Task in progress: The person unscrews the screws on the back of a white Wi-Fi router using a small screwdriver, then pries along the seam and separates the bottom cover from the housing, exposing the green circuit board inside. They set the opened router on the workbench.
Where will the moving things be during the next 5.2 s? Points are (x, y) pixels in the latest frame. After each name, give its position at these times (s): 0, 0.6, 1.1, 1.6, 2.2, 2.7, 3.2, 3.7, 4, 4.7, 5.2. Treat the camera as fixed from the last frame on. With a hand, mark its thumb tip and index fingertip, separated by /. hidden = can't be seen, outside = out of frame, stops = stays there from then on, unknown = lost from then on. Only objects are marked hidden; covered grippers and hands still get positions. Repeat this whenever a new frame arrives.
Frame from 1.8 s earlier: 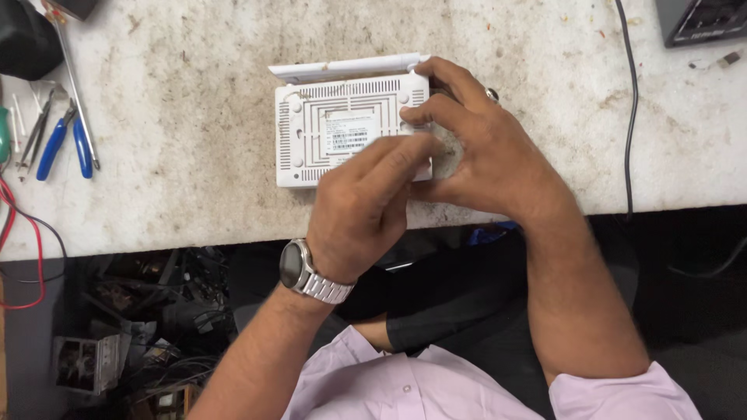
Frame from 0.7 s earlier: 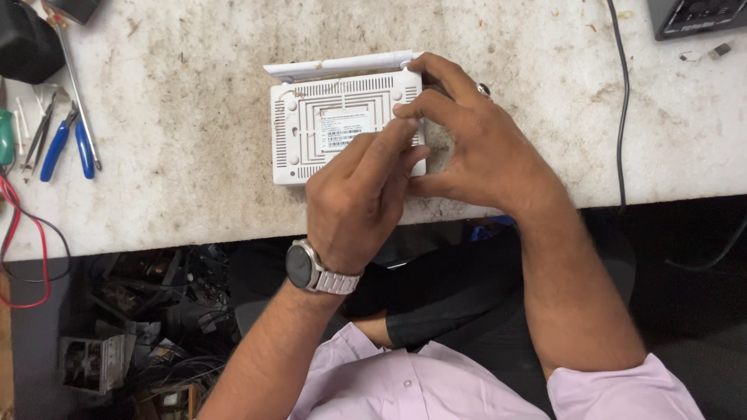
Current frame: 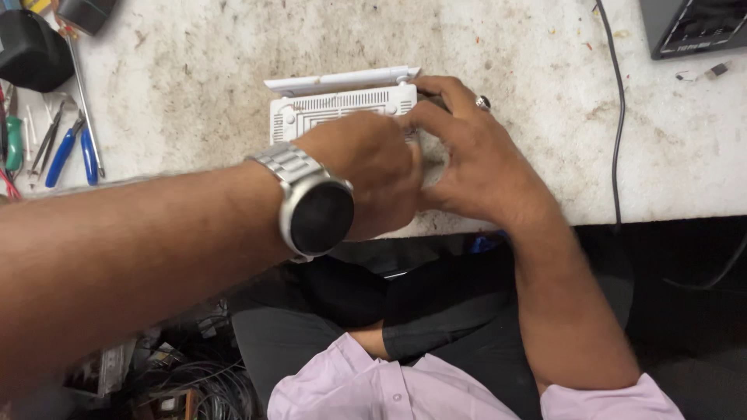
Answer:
white Wi-Fi router: (343, 126) (390, 136) (449, 114) (457, 203) (457, 204) (464, 211) (452, 198) (445, 189) stops
small yellow screwdriver: hidden hidden (396, 145) (388, 202) hidden hidden hidden hidden hidden hidden (409, 97)
left hand: (367, 195)/(352, 182) (413, 194)/(405, 187) (422, 134)/(422, 122) (408, 191)/(407, 170) (429, 174)/(425, 157) (453, 171)/(457, 140) (427, 131)/(448, 101) (435, 90)/(430, 83) (433, 118)/(452, 76) (433, 102)/(440, 76) (431, 94)/(422, 85)
right hand: (385, 203)/(393, 132) (421, 182)/(431, 137) (465, 134)/(487, 60) (461, 188)/(438, 143) (462, 190)/(440, 150) (463, 189)/(443, 152) (447, 162)/(433, 130) (444, 155)/(435, 125) (442, 153)/(433, 131) stops

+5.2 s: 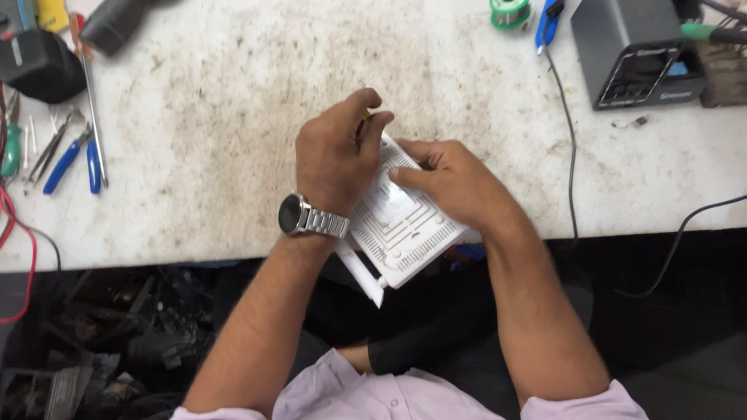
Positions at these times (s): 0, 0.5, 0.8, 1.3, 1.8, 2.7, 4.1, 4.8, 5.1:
white Wi-Fi router: (398, 215) (396, 215) (396, 213) (385, 177) (368, 169) (359, 186) stops
small yellow screwdriver: (365, 118) (332, 111) (310, 107) (269, 99) (259, 139) stops
long red-handled screwdriver: (90, 97) (90, 97) (90, 97) (90, 97) (52, 79) (347, 34) (147, 60) (126, 111) (126, 111)
left hand: (385, 114)/(376, 105) (392, 113)/(388, 93) (403, 111)/(400, 78) (279, 100)/(252, 62) (88, 108)/(86, 112) (361, 59)/(355, 43) (139, 113)/(150, 106) (282, 149)/(278, 121) (320, 159)/(308, 122)
right hand: (393, 177)/(384, 150) (394, 176)/(388, 148) (398, 170)/(395, 138) (410, 156)/(422, 99) (380, 179)/(413, 118) (376, 170)/(390, 106) (382, 158)/(377, 125) (389, 154)/(390, 118) (389, 153)/(386, 118)

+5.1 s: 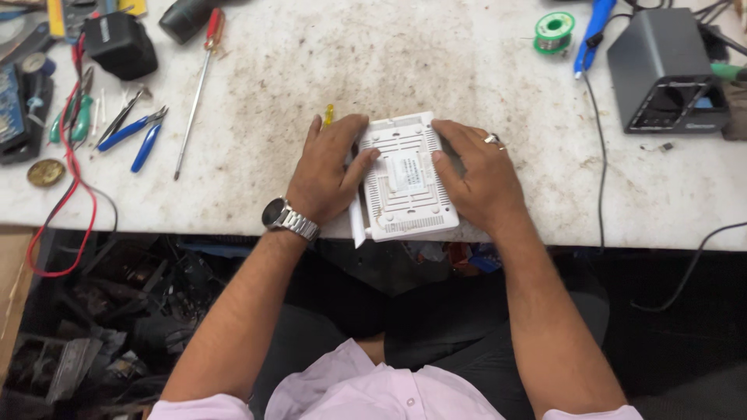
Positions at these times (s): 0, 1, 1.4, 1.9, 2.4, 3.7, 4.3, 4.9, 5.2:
white Wi-Fi router: (405, 177) (401, 172) (400, 174) (461, 290) (384, 182) (369, 196) stops
small yellow screwdriver: (328, 121) (302, 163) (337, 205) (316, 308) hidden hidden hidden hidden hidden
left hand: (372, 153)/(364, 119) (306, 170)/(303, 152) (345, 213)/(333, 193) (313, 299)/(312, 272) (373, 161)/(380, 139) (416, 164)/(443, 138) (416, 142)/(430, 113) (403, 151)/(381, 137) (404, 153)/(388, 145)
right hand: (438, 153)/(437, 123) (423, 218)/(471, 182) (422, 218)/(456, 191) (508, 246)/(496, 215) (425, 156)/(437, 117) (408, 176)/(412, 146) (407, 175)/(411, 140) stops

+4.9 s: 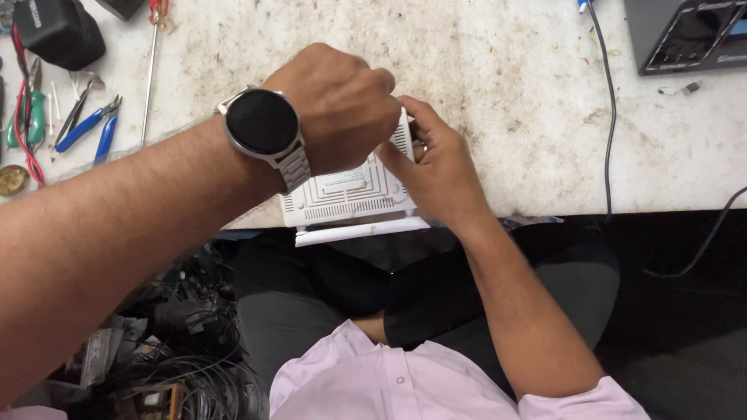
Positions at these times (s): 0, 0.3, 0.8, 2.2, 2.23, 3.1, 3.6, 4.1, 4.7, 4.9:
left hand: (376, 117)/(348, 104) (378, 119)/(358, 112) (378, 125)/(352, 111) (373, 111)/(380, 89) (373, 115)/(380, 93) (381, 128)/(388, 110) (382, 130)/(389, 102) (372, 133)/(394, 102) (399, 125)/(395, 79) (392, 115)/(395, 70)

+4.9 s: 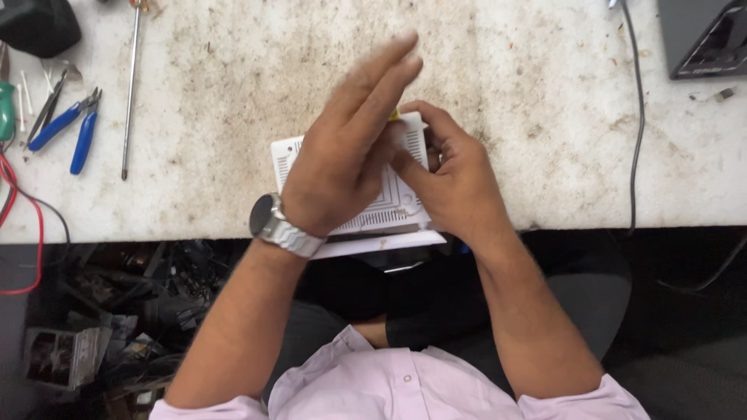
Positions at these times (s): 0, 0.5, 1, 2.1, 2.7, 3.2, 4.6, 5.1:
white Wi-Fi router: (355, 182) (355, 180) (354, 178) (354, 181) (357, 177) (319, 106) (401, 174) (398, 174)
small yellow screwdriver: (393, 117) hidden hidden hidden hidden hidden (276, 147) (303, 145)
left hand: (406, 119)/(414, 72) (400, 121)/(423, 64) (400, 117)/(421, 52) (402, 113)/(401, 53) (398, 116)/(432, 51) (284, 99)/(272, 82) (287, 148)/(267, 128) (317, 148)/(303, 128)
right hand: (395, 157)/(401, 113) (390, 149)/(394, 106) (395, 151)/(402, 105) (386, 144)/(385, 100) (399, 146)/(399, 102) (369, 80)/(376, 28) (427, 151)/(440, 89) (424, 150)/(436, 94)

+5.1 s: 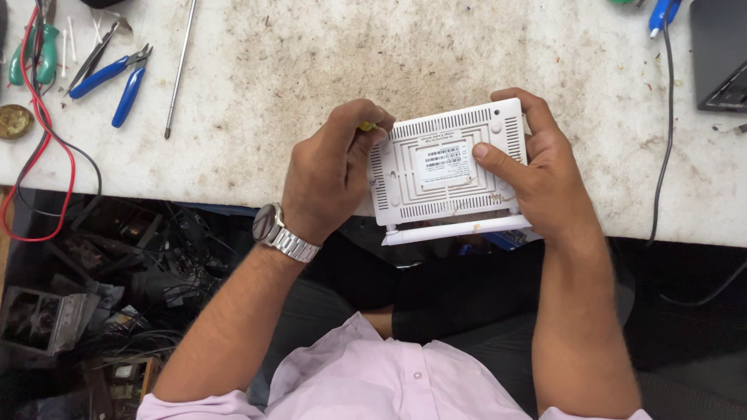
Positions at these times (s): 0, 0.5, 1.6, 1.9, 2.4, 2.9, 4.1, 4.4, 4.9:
white Wi-Fi router: (445, 167) (445, 166) (442, 166) (443, 166) (444, 166) (445, 165) (454, 227) (441, 271) (437, 156)
small yellow screwdriver: (368, 127) (377, 125) hidden hidden hidden hidden (359, 169) hidden hidden
left hand: (377, 132)/(374, 110) (370, 136)/(390, 100) (398, 107)/(404, 90) (403, 115)/(408, 99) (387, 106)/(398, 75) (388, 110)/(390, 87) (365, 165)/(350, 151) (454, 172)/(453, 148) (449, 142)/(486, 103)
right hand: (476, 147)/(491, 96) (477, 144)/(489, 98) (476, 142)/(487, 107) (473, 142)/(489, 103) (473, 142)/(489, 105) (473, 139)/(488, 103) (493, 277)/(519, 219) (453, 286)/(456, 222) (456, 150)/(472, 114)

